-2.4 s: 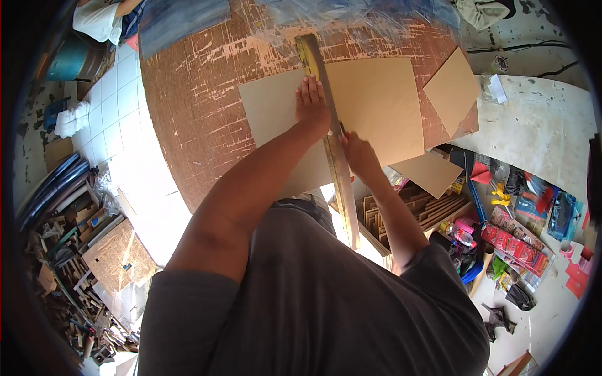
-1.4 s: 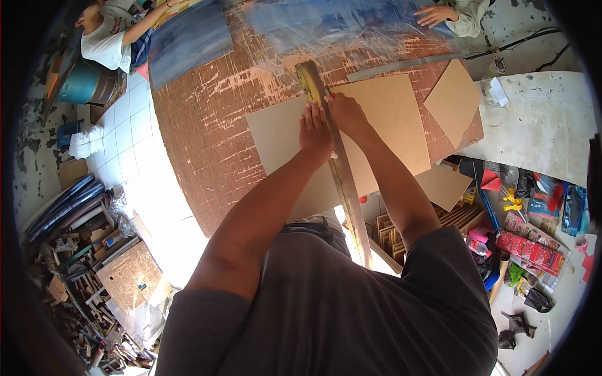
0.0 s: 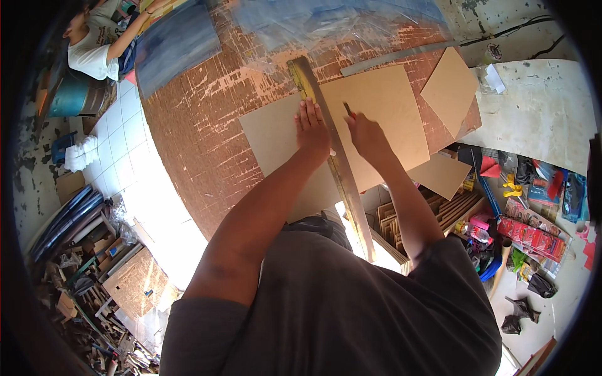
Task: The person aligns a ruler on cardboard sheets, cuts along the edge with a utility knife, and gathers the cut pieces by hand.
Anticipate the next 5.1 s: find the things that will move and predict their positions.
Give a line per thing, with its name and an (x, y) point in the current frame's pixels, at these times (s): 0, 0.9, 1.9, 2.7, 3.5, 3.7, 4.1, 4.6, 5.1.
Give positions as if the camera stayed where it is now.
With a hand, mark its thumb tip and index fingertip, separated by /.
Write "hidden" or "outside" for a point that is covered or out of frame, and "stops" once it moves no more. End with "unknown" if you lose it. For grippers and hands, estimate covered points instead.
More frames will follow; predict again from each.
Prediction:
red utility knife: (352, 117) (346, 147) (375, 174) (326, 96) (364, 197) (378, 233) (361, 169) (360, 187) (371, 190)
right hand: (349, 118)/(356, 123) (342, 145)/(350, 149) (372, 175)/(377, 182) (322, 98)/(330, 106) (361, 198)/(369, 203) (375, 232)/(382, 235) (359, 171)/(366, 175) (357, 188)/(366, 192) (368, 192)/(374, 196)

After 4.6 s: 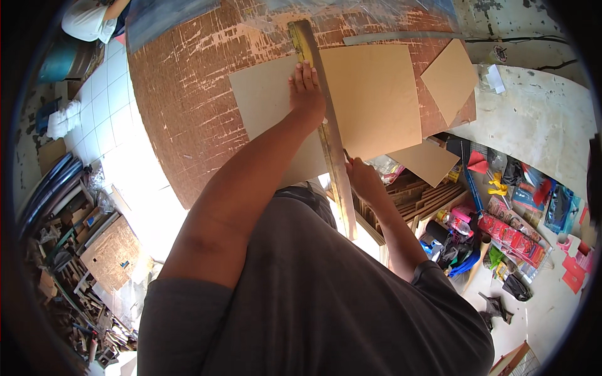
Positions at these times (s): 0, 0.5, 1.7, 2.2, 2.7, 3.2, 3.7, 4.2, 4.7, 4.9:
long yellowish straightedge ruler: (329, 124) (329, 124) (329, 124) (330, 122) (349, 112) (348, 81) (351, 67) stops
red utility knife: (350, 161) (362, 165) (351, 184) (358, 180) (391, 153) (393, 102) (382, 83) (375, 96) (415, 95) (465, 104)
grey cardboard sheet: (273, 118) (273, 118) (273, 118) (273, 118) (273, 118) (298, 125) (295, 128) (272, 129) (295, 112) (288, 119)
smaller brown cardboard sheet: hidden hidden hidden hidden hidden hidden hidden (312, 89) (405, 99) (452, 82)
left hand: (323, 117)/(309, 68) (322, 116)/(310, 68) (323, 115)/(314, 67) (239, 144)/(241, 138) (256, 140)/(257, 141) (250, 140)/(253, 141) (243, 150)/(245, 152) (224, 168)/(230, 166) (241, 149)/(246, 141) (242, 150)/(248, 143)
right hand: (347, 162)/(356, 167) (358, 167)/(363, 172) (340, 181)/(354, 174) (348, 173)/(352, 184) (380, 149)/(387, 160) (384, 99)/(391, 105) (377, 86)/(386, 81) (361, 99)/(359, 96) (404, 90)/(401, 87) (458, 96)/(454, 94)

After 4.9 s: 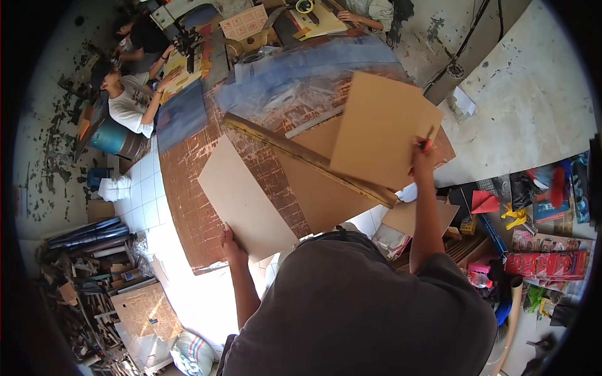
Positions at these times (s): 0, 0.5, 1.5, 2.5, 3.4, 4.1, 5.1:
long yellowish straightedge ruler: (309, 158) (309, 158) (294, 147) (314, 117) stops
red utility knife: (425, 145) (394, 160) (352, 168) (369, 138) (385, 170) (379, 167) (330, 169)
grey cardboard sheet: (245, 201) (259, 203) (221, 226) (245, 222) (313, 188) (305, 187) (224, 203)
large brown cardboard sheet: (325, 186) (325, 186) (325, 186) (330, 176) (350, 170) (343, 176) (234, 180)
smaller brown cardboard sheet: (384, 130) (405, 129) stops
left hand: (228, 226)/(232, 222) (241, 225)/(246, 227) (214, 243)/(219, 240) (231, 246)/(235, 240) (299, 200)/(300, 196) (286, 197)/(290, 189) (228, 226)/(224, 212)
right hand: (413, 141)/(412, 141) (383, 163)/(387, 162) (346, 184)/(354, 165) (364, 144)/(372, 140) (373, 173)/(378, 165) (369, 171)/(370, 164) (320, 164)/(321, 170)

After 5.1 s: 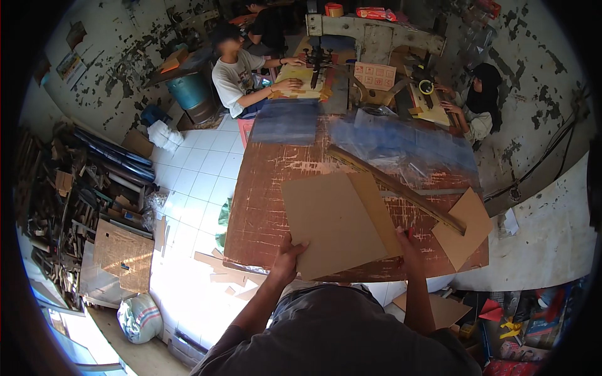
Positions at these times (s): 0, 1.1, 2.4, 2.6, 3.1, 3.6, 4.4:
red utility knife: (407, 237) (381, 236) stops
grey cardboard sheet: (332, 224) (303, 214) (290, 214) (287, 212) (288, 199) (286, 209) (276, 219)
large brown cardboard sheet: (375, 212) (324, 172) (291, 204) (289, 204) (291, 164) (293, 163) (310, 202)
left hand: (307, 243)/(304, 229) (287, 250)/(290, 249) (250, 212)/(246, 206) (249, 211)/(247, 207) (251, 195)/(252, 190) (245, 184)/(248, 187) (278, 181)/(276, 177)
right hand: (401, 229)/(396, 234) (336, 216)/(346, 208) (332, 210)/(337, 202) (329, 208)/(332, 204) (331, 195)/(332, 192) (336, 196)/(334, 197) (301, 237)/(304, 230)

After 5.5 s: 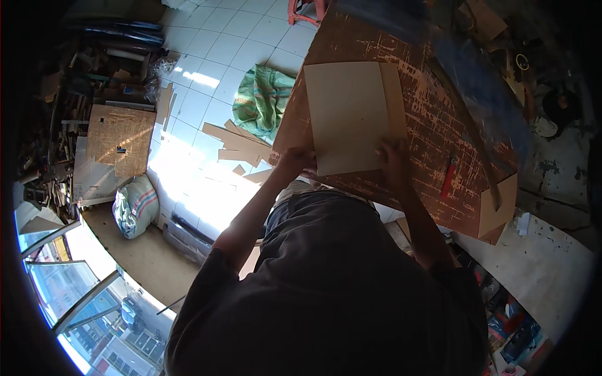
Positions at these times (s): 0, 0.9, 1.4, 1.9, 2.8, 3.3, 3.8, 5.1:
long yellowish straightedge ruler: (470, 130) (470, 130) (470, 130) (470, 130) (470, 130) (470, 130) (470, 135) (375, 129)
grey cardboard sheet: (348, 118) (353, 115) (355, 114) (350, 117) (337, 118) (329, 118) stops
large brown cardboard sheet: (394, 105) (392, 103) (391, 102) (391, 101) (398, 108) (401, 116) stops
left hand: (314, 155)/(316, 158) (319, 159)/(318, 155) (313, 109)/(308, 95) (318, 113)/(306, 91) (371, 104)/(368, 93) (369, 102)/(366, 88) (368, 103)/(370, 86) (376, 110)/(386, 102)
right hand: (378, 152)/(381, 140) (381, 151)/(384, 139) (380, 151)/(386, 139) (379, 151)/(382, 140) (395, 151)/(400, 138) (481, 170)/(489, 163) (485, 170)/(489, 168) (376, 167)/(396, 163)

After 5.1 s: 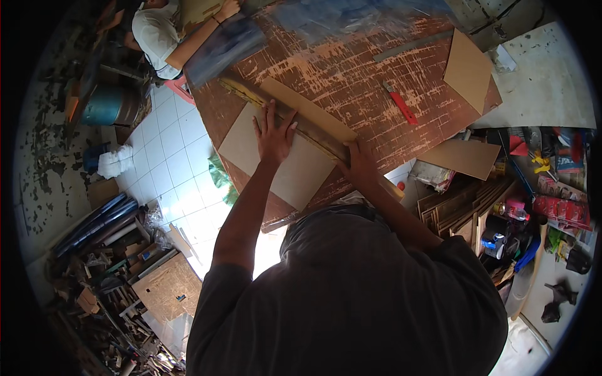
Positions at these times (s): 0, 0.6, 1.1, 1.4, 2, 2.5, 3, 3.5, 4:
left hand: (293, 124)/(294, 110) (293, 125)/(290, 113) (294, 124)/(290, 112) (292, 124)/(288, 110) (292, 125)/(287, 112) (290, 125)/(287, 112) (291, 125)/(287, 112) (291, 124)/(273, 107) unknown

